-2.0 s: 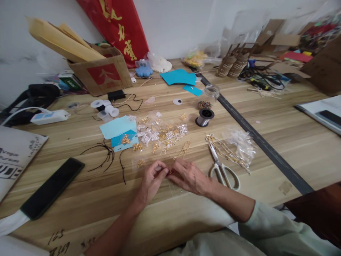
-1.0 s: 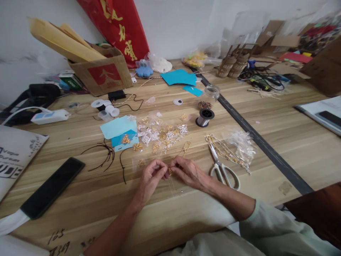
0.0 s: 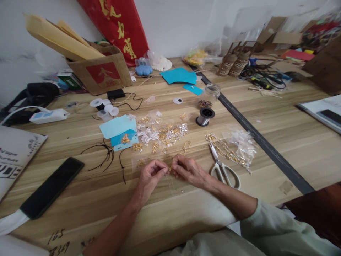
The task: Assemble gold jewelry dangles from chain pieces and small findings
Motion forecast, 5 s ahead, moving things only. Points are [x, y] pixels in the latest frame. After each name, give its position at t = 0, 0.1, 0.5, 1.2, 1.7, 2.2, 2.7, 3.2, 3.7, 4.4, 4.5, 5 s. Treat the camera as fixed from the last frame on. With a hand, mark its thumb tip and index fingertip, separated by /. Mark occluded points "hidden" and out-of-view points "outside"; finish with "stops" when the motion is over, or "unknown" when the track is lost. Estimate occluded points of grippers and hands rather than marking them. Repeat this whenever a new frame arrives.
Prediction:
small gold jewelry dangle: [170, 169] [170, 169] [170, 170] [169, 173] [169, 173] [170, 172] [170, 173] [169, 177] [170, 179] [171, 175] [171, 175] [170, 178]
left hand: [169, 169]/[166, 172] [169, 169]/[166, 172] [169, 171]/[166, 173] [171, 172]/[168, 174] [167, 171]/[165, 173] [167, 171]/[165, 173] [167, 171]/[165, 173] [172, 174]/[166, 169] [174, 176]/[163, 172] [175, 176]/[172, 176] [174, 176]/[172, 177] [171, 173]/[170, 178]
right hand: [173, 166]/[175, 171] [172, 166]/[175, 171] [172, 167]/[174, 170] [171, 175]/[172, 176] [173, 178]/[170, 174] [174, 173]/[172, 173] [175, 173]/[173, 173] [174, 173]/[169, 170] [173, 176]/[168, 176] [173, 174]/[171, 174] [174, 173]/[172, 174] [175, 172]/[173, 172]

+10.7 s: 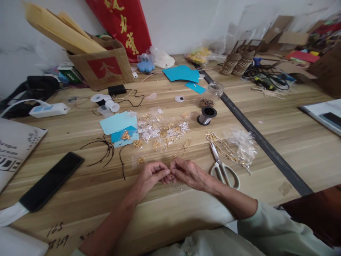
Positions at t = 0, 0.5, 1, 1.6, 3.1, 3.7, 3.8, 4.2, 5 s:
right hand: [173, 172]/[173, 175] [172, 175]/[173, 177] [172, 174]/[172, 177] [173, 175]/[171, 177] [172, 178]/[166, 176] [174, 171]/[169, 172] [174, 169]/[170, 170] [170, 170]/[169, 171] [170, 171]/[171, 173]

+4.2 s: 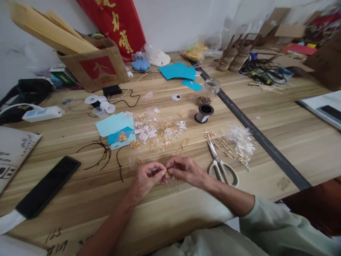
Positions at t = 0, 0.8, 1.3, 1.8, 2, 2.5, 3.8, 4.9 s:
left hand: [169, 173]/[166, 173] [166, 172]/[167, 173] [167, 172]/[167, 173] [164, 168]/[163, 170] [163, 166]/[162, 168] stops
right hand: [167, 171]/[167, 172] [167, 172]/[169, 174] [167, 172]/[168, 173] [170, 170]/[171, 171] [170, 171]/[171, 171] [168, 170]/[171, 172] [168, 164]/[169, 167] [168, 166]/[168, 164]

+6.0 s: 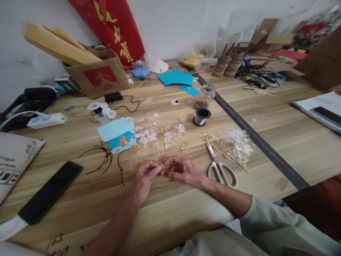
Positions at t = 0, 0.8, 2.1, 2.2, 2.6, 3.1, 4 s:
small gold jewelry dangle: [165, 171] [165, 172] [172, 171] [173, 172] [169, 166] [169, 171] [167, 173]
left hand: [162, 168]/[161, 171] [163, 169]/[162, 173] [168, 175]/[174, 173] [167, 175]/[176, 171] [161, 165]/[162, 156] [167, 170]/[165, 170] [167, 171]/[165, 173]
right hand: [166, 175]/[166, 169] [167, 173]/[167, 174] [169, 164]/[171, 167] [169, 163]/[170, 167] [172, 163]/[172, 166] [171, 167]/[172, 168] [168, 181]/[160, 163]

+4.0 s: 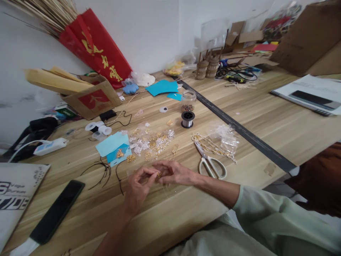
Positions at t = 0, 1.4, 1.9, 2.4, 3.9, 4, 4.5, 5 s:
white-handled scissors: [206, 159] [204, 158] [207, 159] [211, 164] [170, 185] [171, 185] [171, 185] [186, 183]
left hand: [157, 174]/[156, 176] [155, 176]/[153, 177] [152, 176]/[152, 175] [153, 175]/[152, 173] [154, 176]/[148, 170] [154, 176]/[147, 170] [154, 176]/[148, 170] [152, 175]/[151, 173]
right hand: [158, 183]/[151, 168] [205, 168]/[206, 166] [209, 169]/[209, 163] [216, 180]/[204, 166] [170, 199]/[164, 185] [170, 197]/[164, 186] [171, 196]/[167, 191] [189, 189]/[181, 183]

